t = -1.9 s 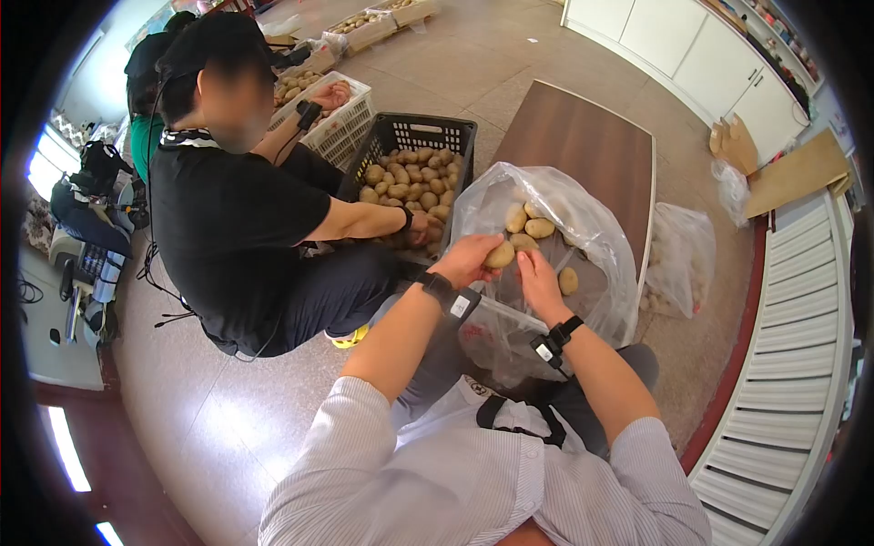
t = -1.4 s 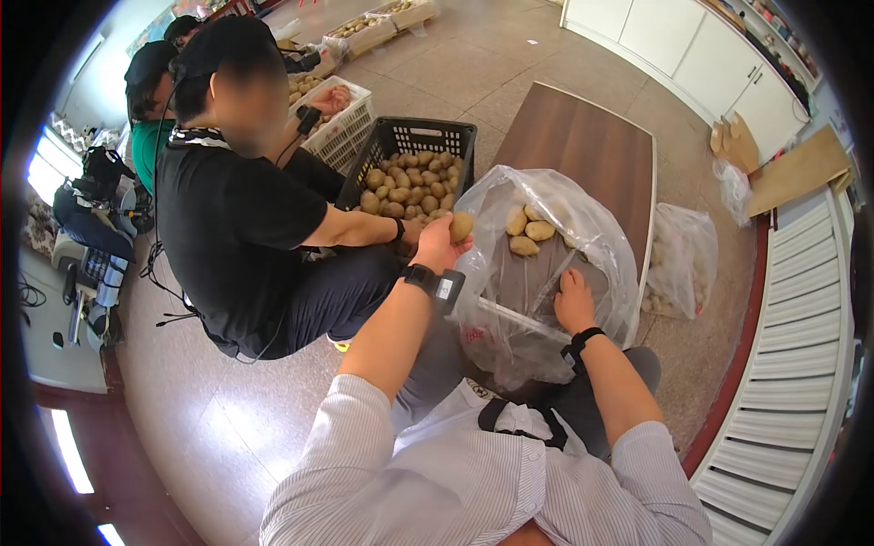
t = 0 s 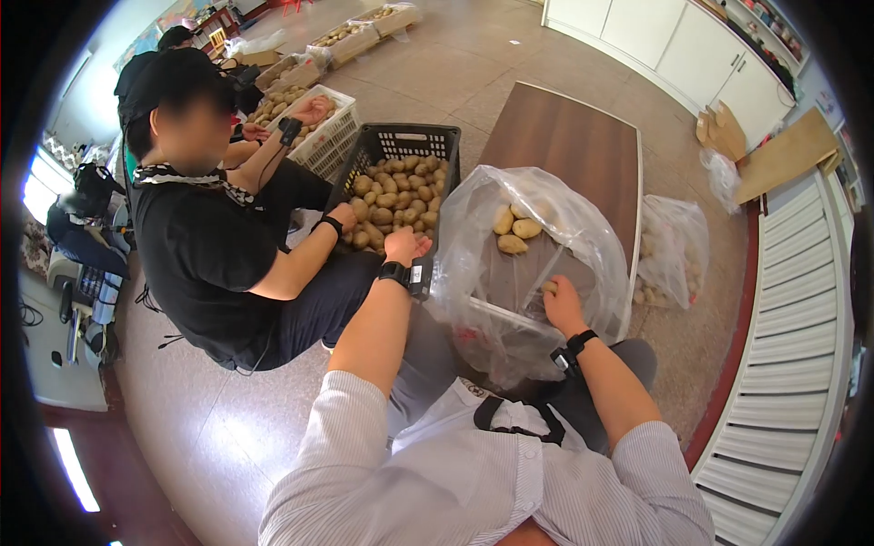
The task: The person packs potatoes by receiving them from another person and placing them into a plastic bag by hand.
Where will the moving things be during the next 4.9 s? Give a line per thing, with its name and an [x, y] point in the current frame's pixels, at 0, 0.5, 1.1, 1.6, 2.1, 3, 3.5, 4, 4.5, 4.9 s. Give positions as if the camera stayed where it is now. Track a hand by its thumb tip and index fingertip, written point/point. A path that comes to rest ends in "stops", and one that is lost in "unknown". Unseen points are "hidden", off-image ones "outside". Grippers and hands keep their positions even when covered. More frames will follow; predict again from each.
yellow-brown potato: [549, 288] [512, 259] [478, 242] [430, 222] [422, 228] [419, 232] hidden hidden hidden hidden
yellow-brown potato: hidden hidden hidden [561, 233] [561, 233] [539, 265] [537, 273] [519, 268] [490, 262] [488, 258]
yellow-brown potato: hidden hidden hidden hidden [580, 242] hidden hidden [560, 277] stops
left hand: [409, 224]/[412, 226] [462, 225]/[464, 230] [470, 227]/[477, 232] [417, 214]/[422, 213] [414, 222]/[417, 218] [412, 225]/[415, 223] [423, 222]/[425, 222] [463, 229]/[463, 231] [490, 236]/[495, 251] [488, 236]/[492, 248]
right hand: [549, 288]/[554, 275] [513, 254]/[511, 250] [508, 240]/[500, 245] [566, 248]/[566, 240] [584, 231]/[584, 227] [537, 275]/[544, 250] [541, 283]/[541, 257] [510, 279]/[516, 259] [501, 246]/[492, 263] [506, 249]/[502, 257]

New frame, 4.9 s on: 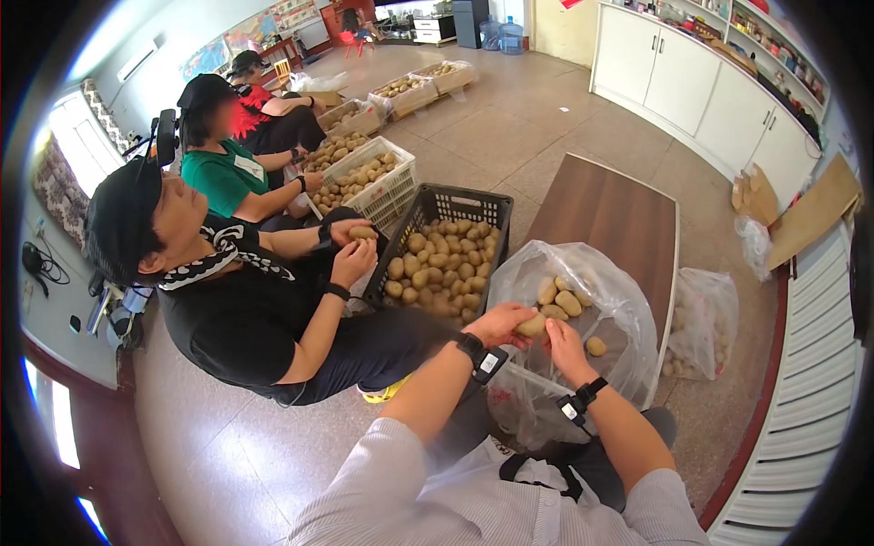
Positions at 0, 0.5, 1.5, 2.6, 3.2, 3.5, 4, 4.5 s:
yellow-brown potato: [531, 325] [494, 293] [462, 291] hidden hidden hidden hidden hidden
yellow-brown potato: [595, 347] [592, 345] [582, 353] [537, 324] [523, 319] [497, 298] [473, 289] [466, 288]
left hand: [534, 305]/[536, 316] [499, 290]/[501, 282] [469, 291]/[467, 283] [514, 294]/[517, 301] [522, 298]/[527, 308] [493, 281]/[499, 287] [465, 280]/[473, 280] [461, 280]/[462, 277]
right hand: [549, 318]/[543, 325] [594, 352]/[596, 335] [580, 356]/[588, 341] [543, 314]/[535, 321] [538, 322]/[536, 320] [554, 345]/[559, 334] [555, 329]/[553, 306] [558, 329]/[555, 311]

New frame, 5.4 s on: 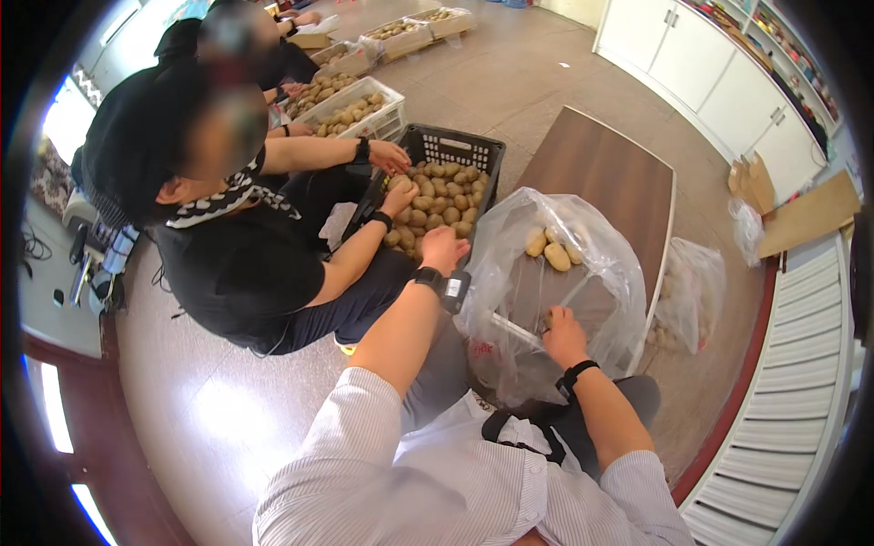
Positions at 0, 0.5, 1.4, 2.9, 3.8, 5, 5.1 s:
yellow-brown potato: [549, 319] [543, 292] [492, 257] [448, 235] hidden hidden hidden
yellow-brown potato: [557, 257] [557, 257] [557, 257] [541, 305] [515, 281] [456, 232] [455, 232]
left hand: [450, 227]/[453, 222] [490, 236]/[492, 241] [490, 237]/[495, 246] [455, 236]/[454, 232] [497, 240]/[500, 248] [448, 216]/[457, 220] [447, 217]/[456, 220]
right hand: [550, 330]/[554, 311] [538, 299]/[542, 285] [527, 290]/[532, 284] [545, 316]/[546, 293] [524, 272]/[519, 277] [566, 261]/[575, 252] [567, 257]/[577, 249]

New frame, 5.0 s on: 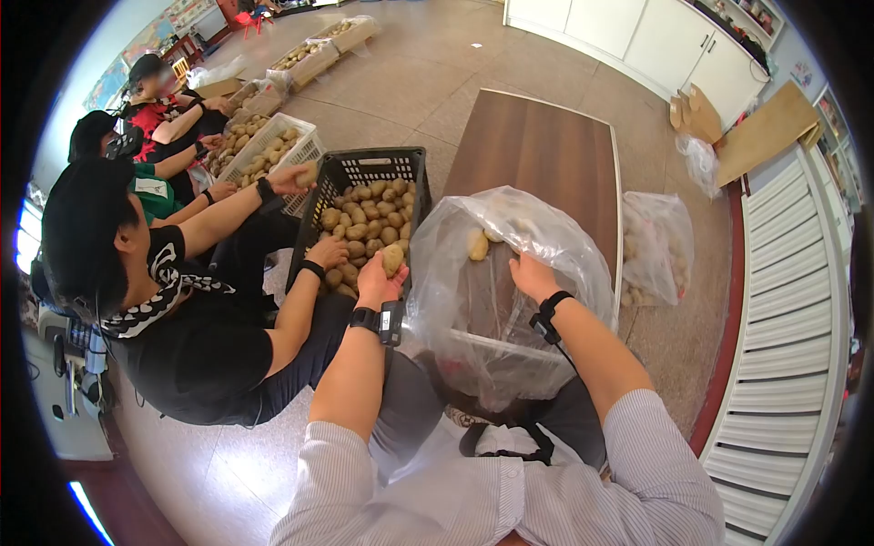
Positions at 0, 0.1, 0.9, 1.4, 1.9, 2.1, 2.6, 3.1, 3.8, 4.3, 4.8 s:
yellow-brown potato: hidden hidden hidden hidden [492, 292] [494, 297] [486, 303] [464, 297] [426, 275] [396, 266] [386, 266]
yellow-brown potato: hidden hidden hidden hidden hidden hidden [518, 294] [518, 294] [516, 300] [515, 304] [513, 314]
yellow-brown potato: hidden hidden [493, 233] [488, 252] [501, 272] [502, 273] stops
left hand: [377, 247]/[388, 247] [377, 248]/[388, 247] [387, 251]/[392, 253] [385, 253]/[391, 253] [376, 254]/[383, 253] [376, 256]/[382, 253] [404, 257]/[410, 259] [425, 261]/[431, 267] [418, 256]/[426, 262] [384, 255]/[390, 251] [385, 258]/[384, 253]
right hand: [512, 259]/[520, 245] [513, 253]/[522, 241] [494, 227]/[507, 224] [484, 257]/[488, 237] [494, 298]/[498, 278] [500, 303]/[500, 284] [481, 311]/[489, 290] [461, 300]/[463, 297] [506, 304]/[511, 284] [521, 313]/[518, 291] [517, 321]/[517, 297]

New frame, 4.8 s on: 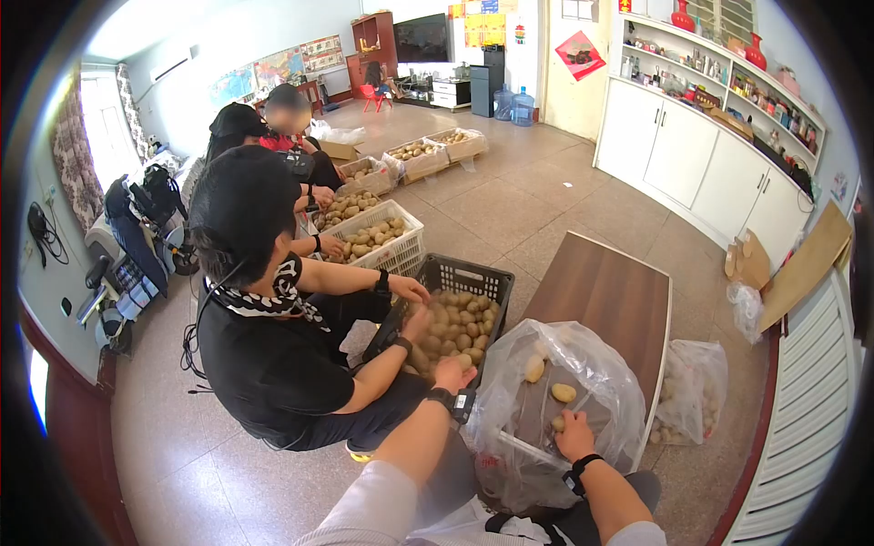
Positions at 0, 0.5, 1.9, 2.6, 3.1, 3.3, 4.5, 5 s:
yellow-brown potato: [559, 423] [554, 418] [500, 385] [475, 367] [460, 364] [459, 362] hidden hidden
yellow-brown potato: [563, 393] [563, 393] [563, 393] [560, 409] [558, 420] [557, 424] [506, 388] [491, 371]
left hand: [465, 356]/[465, 351] [465, 367]/[466, 367] [504, 365]/[508, 375] [470, 349]/[478, 354] [454, 354]/[458, 351] [466, 363]/[457, 358] [500, 360]/[509, 371] [487, 355]/[495, 363]
right hand: [560, 431]/[565, 411] [552, 422]/[556, 407] [524, 392]/[527, 383] [562, 412]/[560, 395] [559, 430]/[559, 411] [557, 432]/[561, 412] [513, 373]/[515, 375] [525, 382]/[530, 379]

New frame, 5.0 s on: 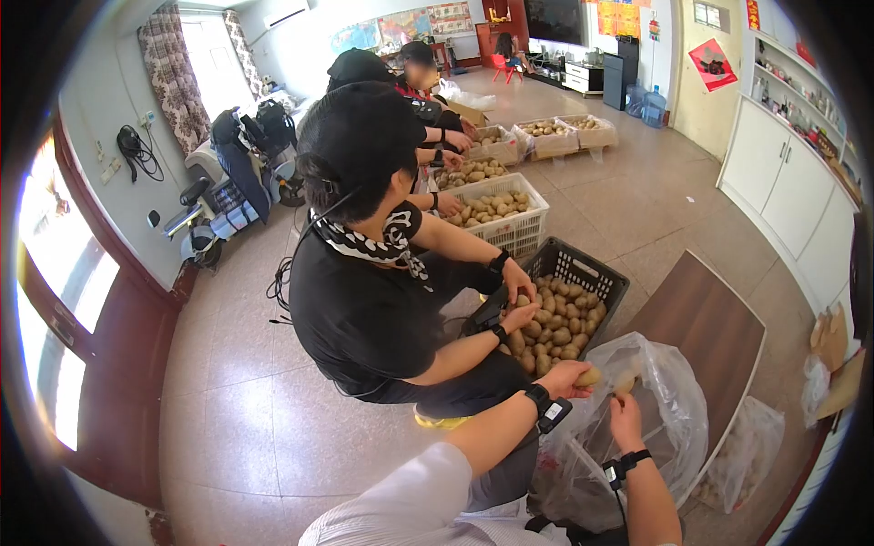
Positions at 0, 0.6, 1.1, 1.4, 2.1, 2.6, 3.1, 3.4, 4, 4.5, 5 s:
yellow-brown potato: [624, 382] [624, 382] [624, 382] [624, 382] [621, 380] [618, 386] [615, 406] [613, 419] [603, 387] [584, 367] [550, 348]
yellow-brown potato: [587, 377] [568, 353] [559, 347] [556, 345] hidden hidden hidden hidden hidden hidden hidden
left hand: [589, 359]/[593, 369] [561, 343]/[566, 342] [553, 339]/[560, 339] [550, 338]/[549, 334] [558, 337]/[558, 338] [566, 339]/[565, 340] [572, 341]/[572, 341] [579, 345]/[579, 346] [610, 366]/[609, 380] [589, 348]/[593, 358] [552, 335]/[562, 338]
right hand: [615, 398]/[619, 395] [627, 412]/[642, 391] [624, 408]/[633, 391] [630, 405]/[641, 386] [620, 391]/[629, 369] [621, 392]/[636, 383] [618, 404]/[619, 386] [618, 424]/[621, 404] [614, 380]/[612, 384] [618, 385]/[612, 386] [633, 393]/[644, 382]

